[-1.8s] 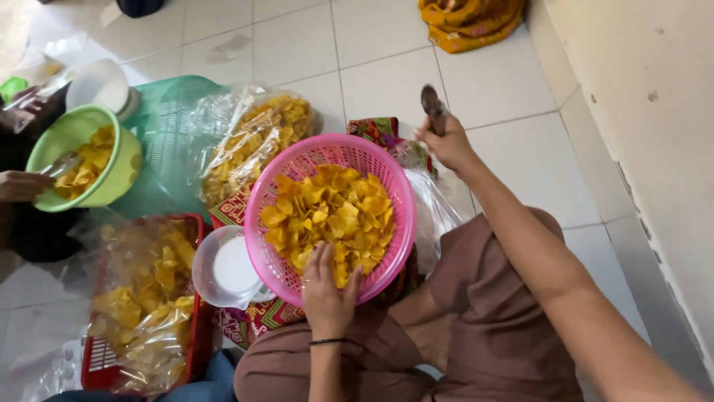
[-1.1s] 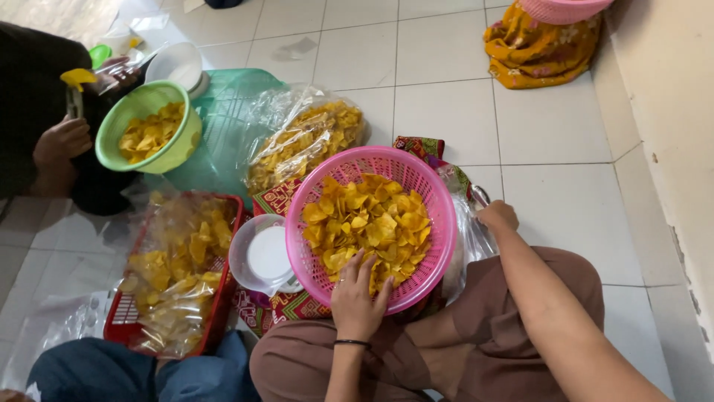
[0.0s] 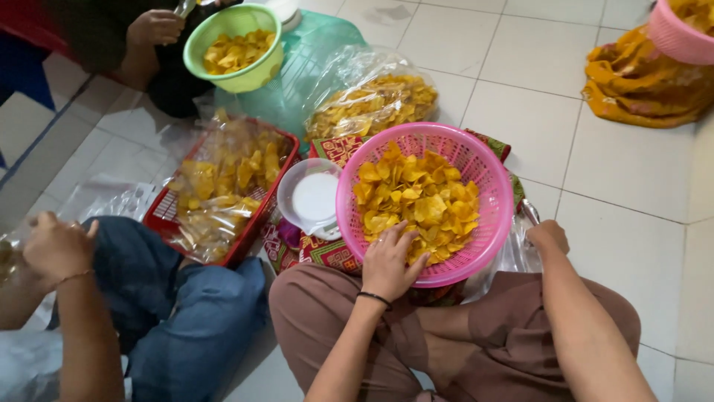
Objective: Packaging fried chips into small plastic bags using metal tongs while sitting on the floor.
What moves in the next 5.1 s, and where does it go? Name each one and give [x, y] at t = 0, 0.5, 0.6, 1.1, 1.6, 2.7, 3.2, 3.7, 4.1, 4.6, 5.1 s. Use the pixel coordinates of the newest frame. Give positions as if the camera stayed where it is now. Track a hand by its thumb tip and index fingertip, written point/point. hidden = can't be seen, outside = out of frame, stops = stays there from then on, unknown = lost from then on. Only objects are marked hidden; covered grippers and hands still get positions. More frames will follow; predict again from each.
metal tongs: [534, 219] [533, 207] [535, 199] [632, 285] [581, 314] [542, 307] [536, 323] [476, 329] [469, 320] [475, 302] [487, 312]
small clear plastic bag: hidden [525, 245] [522, 240] [531, 257] [492, 271] [410, 244] [464, 246] [474, 265] [444, 267] [492, 275] [453, 278]
left hand: [427, 257]/[415, 235] [424, 254]/[413, 231] [424, 254]/[412, 231] [474, 282]/[468, 274] [496, 298]/[494, 251] [437, 259]/[435, 263] [428, 261]/[422, 236] [449, 280]/[457, 257] [403, 253]/[416, 230] [436, 276]/[448, 259] [407, 252]/[430, 237]
right hand: [535, 237]/[539, 235] [534, 219]/[534, 220] [534, 208]/[535, 212] [627, 256]/[614, 258] [574, 295]/[553, 283] [506, 297]/[498, 284] [501, 289]/[507, 281] [469, 322]/[451, 300] [457, 347]/[463, 303] [459, 310]/[465, 296] [475, 329]/[467, 294]

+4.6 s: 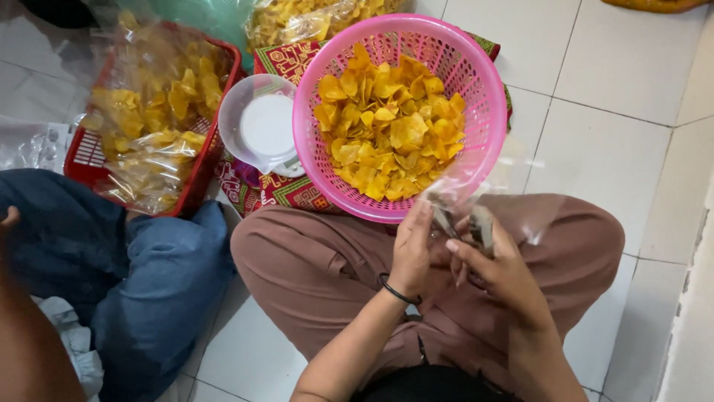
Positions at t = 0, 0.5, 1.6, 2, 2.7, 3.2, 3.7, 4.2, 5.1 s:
metal tongs: [466, 232] [480, 242] [541, 176] [499, 250] [484, 237] [509, 245] [479, 243] [489, 235] [480, 260]
small clear plastic bag: [485, 201] [442, 210] [437, 190] [402, 175] [416, 194] [400, 185] [416, 188] [410, 185] [401, 190]
left hand: [423, 209]/[434, 187] [387, 186]/[412, 163] [426, 211]/[453, 197] [395, 200]/[417, 191] [427, 211]/[437, 181] [408, 203]/[415, 177] [420, 208]/[421, 188] [429, 212]/[428, 186] [406, 202]/[401, 217]
right hand: [449, 243]/[454, 226] [466, 260]/[457, 225] [511, 210]/[522, 162] [512, 277]/[509, 258] [485, 256]/[486, 244] [509, 272]/[504, 243] [481, 264]/[481, 253] [488, 255]/[487, 242] [494, 288]/[480, 258]

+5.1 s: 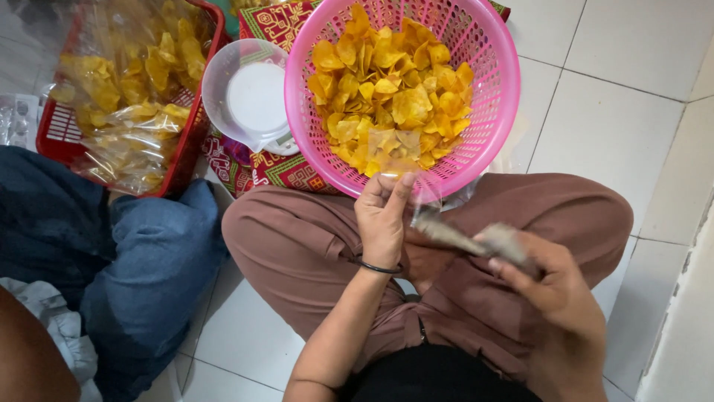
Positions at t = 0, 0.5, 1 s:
metal tongs: [482, 242] [550, 237] [594, 238]
small clear plastic bag: [399, 168] [434, 175] [482, 191]
left hand: [405, 180]/[400, 197] [430, 192]/[435, 197] [449, 208]/[418, 171]
right hand: [496, 272]/[482, 240] [493, 244]/[487, 230] [519, 205]/[533, 209]

